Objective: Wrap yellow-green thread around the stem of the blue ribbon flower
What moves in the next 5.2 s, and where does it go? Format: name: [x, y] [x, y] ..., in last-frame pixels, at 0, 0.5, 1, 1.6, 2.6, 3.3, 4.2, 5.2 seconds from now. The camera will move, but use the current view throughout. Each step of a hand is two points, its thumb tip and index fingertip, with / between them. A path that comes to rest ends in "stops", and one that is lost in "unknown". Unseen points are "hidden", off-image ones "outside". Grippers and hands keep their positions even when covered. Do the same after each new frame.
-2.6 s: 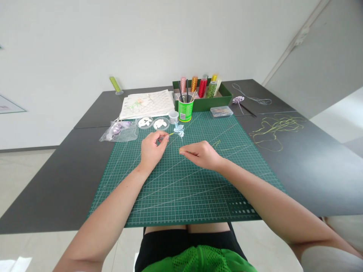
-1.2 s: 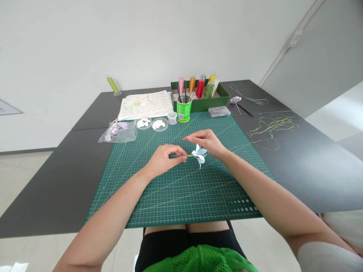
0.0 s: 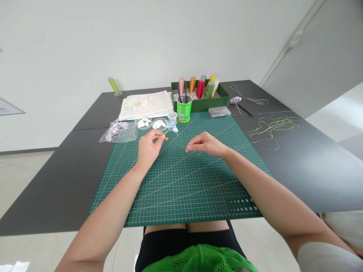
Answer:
blue ribbon flower: [172, 127] [188, 148] [197, 157] [195, 151] [180, 131] [178, 134] [180, 131] [193, 152]
left hand: [165, 135]/[165, 138] [177, 149]/[179, 152] [186, 157]/[185, 162] [184, 152]/[184, 155] [170, 138]/[171, 141] [175, 141]/[172, 146] [175, 138]/[174, 145] [183, 153]/[183, 156]
right hand: [186, 149]/[186, 152] [191, 140]/[187, 143] [191, 133]/[186, 135] [187, 137]/[185, 139] [182, 153]/[181, 153] [187, 134]/[187, 141] [178, 146]/[172, 140] [193, 141]/[187, 143]

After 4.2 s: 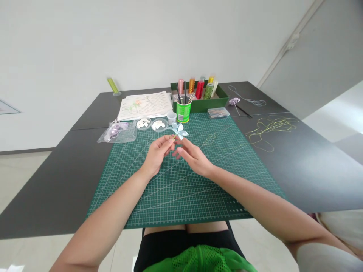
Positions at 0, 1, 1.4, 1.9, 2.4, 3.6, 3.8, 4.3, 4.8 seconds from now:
blue ribbon flower: [179, 132] [192, 153] [199, 159] [200, 159] [197, 155] [176, 131] [178, 135] [189, 151] [195, 158]
left hand: [175, 139]/[174, 146] [182, 154]/[182, 157] [187, 161]/[186, 165] [190, 162]/[186, 165] [188, 158]/[186, 159] [167, 138]/[168, 140] [169, 141]/[170, 143] [178, 153]/[179, 155] [183, 158]/[183, 161]
right hand: [177, 148]/[171, 141] [192, 142]/[187, 144] [191, 138]/[191, 141] [187, 138]/[186, 140] [186, 141]/[186, 144] [181, 152]/[182, 158] [183, 149]/[181, 152] [186, 140]/[186, 144] [188, 136]/[188, 139]

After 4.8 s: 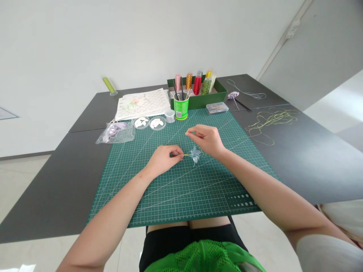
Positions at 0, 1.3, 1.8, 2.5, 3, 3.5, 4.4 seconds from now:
blue ribbon flower: [195, 155] [179, 130] [171, 124] [172, 126] [186, 146] [195, 155] [193, 148]
left hand: [182, 156]/[183, 159] [170, 137]/[170, 139] [163, 132]/[163, 135] [164, 135]/[165, 137] [177, 149]/[178, 151] [183, 156]/[183, 159] [183, 150]/[181, 153]
right hand: [187, 133]/[186, 136] [183, 140]/[186, 147] [181, 146]/[180, 150] [182, 147]/[181, 150] [186, 142]/[184, 146] [187, 137]/[185, 138] [185, 146]/[184, 149]

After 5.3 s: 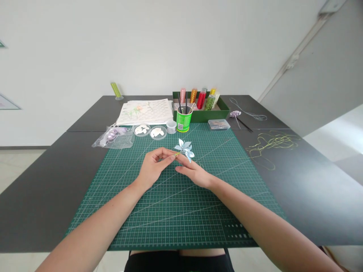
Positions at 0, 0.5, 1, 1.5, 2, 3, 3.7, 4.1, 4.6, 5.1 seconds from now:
blue ribbon flower: [184, 150] [176, 142] [178, 142] [181, 147] [189, 165] [177, 147] [192, 172] [195, 171] [188, 157] [189, 159]
yellow-green thread: [273, 142] [272, 143] [269, 143] [266, 143] stops
left hand: [176, 156]/[176, 159] [170, 150]/[169, 156] [170, 151]/[170, 153] [171, 155]/[172, 157] [177, 165]/[178, 168] [167, 153]/[167, 156] [178, 169]/[179, 173] [181, 169]/[181, 172] [174, 157]/[174, 159] [177, 159]/[178, 162]
right hand: [174, 166]/[165, 160] [178, 160]/[172, 161] [179, 162]/[174, 161] [185, 158]/[179, 157] [190, 154]/[184, 156] [184, 164]/[184, 170] [187, 153]/[185, 154] [184, 153]/[185, 157] [172, 166]/[178, 170] [181, 151]/[180, 157]

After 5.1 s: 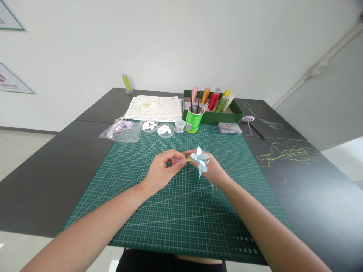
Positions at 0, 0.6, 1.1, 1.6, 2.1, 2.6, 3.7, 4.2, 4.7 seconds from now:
blue ribbon flower: [200, 161] [195, 152] [187, 144] [185, 142] [200, 167] [207, 178] [183, 137] [184, 139] [192, 156]
yellow-green thread: [288, 154] [291, 154] [288, 155] [290, 155] [294, 155] [298, 155] [294, 155] [297, 156] [299, 155]
left hand: [186, 160]/[187, 163] [181, 155]/[181, 158] [176, 148]/[177, 151] [173, 148]/[175, 149] [186, 164]/[188, 167] [191, 173]/[193, 176] [174, 146]/[172, 148] [175, 147]/[175, 149] [180, 158]/[180, 164]
right hand: [190, 152]/[188, 158] [226, 140]/[218, 145] [182, 159]/[173, 154] [188, 166]/[182, 163] [204, 154]/[199, 156] [201, 149]/[198, 150] [186, 162]/[184, 168] [189, 162]/[184, 165] [199, 157]/[192, 157]

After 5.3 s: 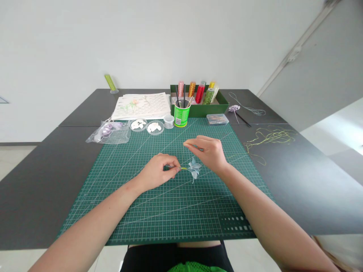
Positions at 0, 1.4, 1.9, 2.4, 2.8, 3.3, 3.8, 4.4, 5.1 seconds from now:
blue ribbon flower: [193, 168] [168, 134] [181, 148] [190, 167] [194, 168] [188, 155] [168, 134] [176, 143] [193, 170]
left hand: [178, 169]/[178, 175] [161, 143]/[162, 147] [168, 154]/[169, 157] [175, 167]/[176, 171] [178, 170]/[178, 173] [178, 161]/[175, 165] [163, 144]/[162, 147] [167, 151]/[166, 153] [176, 171]/[177, 175]
right hand: [187, 144]/[184, 146] [176, 157]/[172, 160] [182, 152]/[179, 154] [184, 148]/[181, 150] [183, 147]/[181, 149] [182, 151]/[182, 155] [177, 154]/[177, 161] [180, 152]/[176, 153] [183, 147]/[181, 150]

